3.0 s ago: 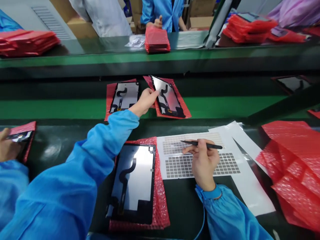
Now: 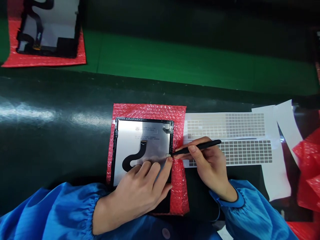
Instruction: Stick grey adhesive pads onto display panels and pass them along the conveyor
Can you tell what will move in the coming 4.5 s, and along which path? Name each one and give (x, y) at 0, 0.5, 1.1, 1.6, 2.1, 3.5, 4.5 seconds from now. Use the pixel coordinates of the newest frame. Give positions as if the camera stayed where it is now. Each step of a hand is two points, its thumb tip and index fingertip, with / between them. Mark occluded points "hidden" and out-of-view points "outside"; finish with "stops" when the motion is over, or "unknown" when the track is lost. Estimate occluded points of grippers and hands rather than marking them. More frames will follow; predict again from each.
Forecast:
black tweezers: (197, 147) (219, 145) (221, 118) (221, 116) (220, 115) (142, 137) (143, 135)
left hand: (167, 182)/(170, 158) (167, 179)/(167, 155) (195, 161)/(192, 128) (197, 162)/(192, 128) (196, 161)/(192, 129) (137, 180)/(149, 163) (150, 193)/(146, 158)
right hand: (190, 145)/(190, 146) (215, 140)/(213, 140) (211, 116)/(211, 115) (210, 118)/(209, 115) (211, 115)/(210, 114) (131, 134)/(134, 136) (133, 128)/(136, 133)

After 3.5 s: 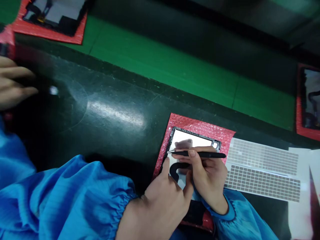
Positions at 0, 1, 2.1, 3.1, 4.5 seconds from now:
black tweezers: (198, 154) (207, 155) (288, 180) outside (258, 179)
display panel on red bubble wrap: (190, 170) (190, 170) (206, 95) (250, 58) (250, 58)
display panel on red bubble wrap: (313, 99) (313, 99) (313, 99) hidden (183, 168)
left hand: (176, 190)/(186, 175) (198, 207)/(187, 171) (190, 75)/(180, 63) unknown
right hand: (188, 149)/(186, 150) (199, 147)/(195, 150) (292, 173)/(273, 171) outside/(314, 178) (247, 175)/(241, 172)

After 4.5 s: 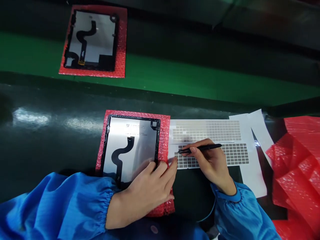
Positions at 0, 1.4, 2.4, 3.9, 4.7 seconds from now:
black tweezers: (200, 149) (178, 142) (207, 134) (199, 126) (135, 141)
left hand: (173, 193)/(177, 165) (154, 180)/(156, 156) (156, 176)/(155, 151) (176, 164)/(176, 135) (128, 176)/(139, 154)
right hand: (190, 148)/(188, 147) (172, 140)/(172, 140) (199, 130)/(199, 130) (193, 123)/(194, 124) (125, 136)/(129, 140)

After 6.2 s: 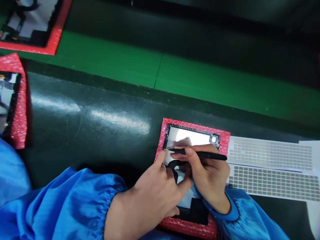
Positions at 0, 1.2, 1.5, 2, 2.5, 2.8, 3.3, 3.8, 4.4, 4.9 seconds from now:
black tweezers: (198, 154) (294, 175) (278, 183) (287, 183) (286, 175) (269, 156) (267, 153) (267, 151) (237, 174) (199, 160)
display panel on red bubble wrap: (189, 172) (187, 72) (185, 64) (135, 50) stops
display panel on red bubble wrap: hidden (179, 182) (179, 182) (179, 182) (179, 182) (179, 182) (179, 182) (179, 182) (187, 182) (193, 177)
left hand: (179, 205)/(183, 173) (190, 56)/(185, 55) (205, 72)/(197, 60) (200, 201)/(210, 186) (220, 198)/(222, 178) (228, 188)/(229, 156) (228, 190)/(229, 157) (229, 188)/(230, 157) (191, 211)/(198, 187) (183, 194)/(190, 181)
right hand: (185, 148)/(186, 148) (291, 167)/(282, 165) (268, 177)/(262, 174) (278, 178)/(268, 174) (270, 170)/(266, 166) (258, 152)/(253, 150) (255, 151)/(252, 150) (257, 147)/(253, 148) (230, 164)/(227, 169) (187, 154)/(188, 156)

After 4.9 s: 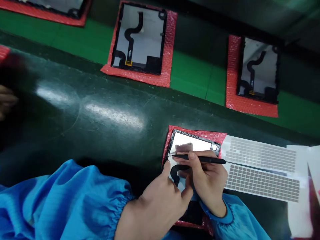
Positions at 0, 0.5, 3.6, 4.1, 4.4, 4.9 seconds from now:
black tweezers: (198, 159) (198, 158) (262, 185) (257, 183) stops
display panel on red bubble wrap: (258, 70) (258, 70) (186, 163) (191, 160) stops
left hand: (180, 191)/(187, 179) (179, 192)/(183, 177) (168, 170)/(178, 151) (212, 209)/(218, 183) (213, 208)/(217, 182) (213, 206)/(217, 182)
right hand: (188, 153)/(188, 155) (187, 153)/(187, 154) (253, 180)/(246, 177) (249, 179)/(241, 177) stops

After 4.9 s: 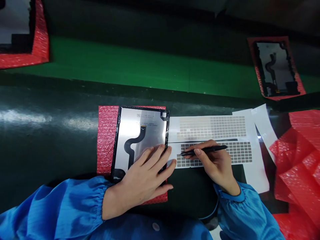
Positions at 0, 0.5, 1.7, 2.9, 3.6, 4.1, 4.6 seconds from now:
black tweezers: (204, 151) (209, 147) (189, 131) (205, 129) (201, 125) (140, 119) (140, 119)
display panel on red bubble wrap: (141, 145) (141, 145) (141, 145) (141, 145) (142, 147) (150, 145) (150, 145)
left hand: (172, 185)/(175, 161) (173, 185)/(175, 161) (167, 168)/(166, 142) (178, 167)/(179, 140) (178, 178)/(178, 148) (145, 177)/(147, 144) (140, 163)/(146, 146)
right hand: (194, 149)/(192, 149) (202, 145)/(199, 147) (181, 130)/(180, 131) (194, 130)/(194, 128) (194, 119)/(194, 123) (129, 115)/(134, 120) (131, 116)/(134, 121)

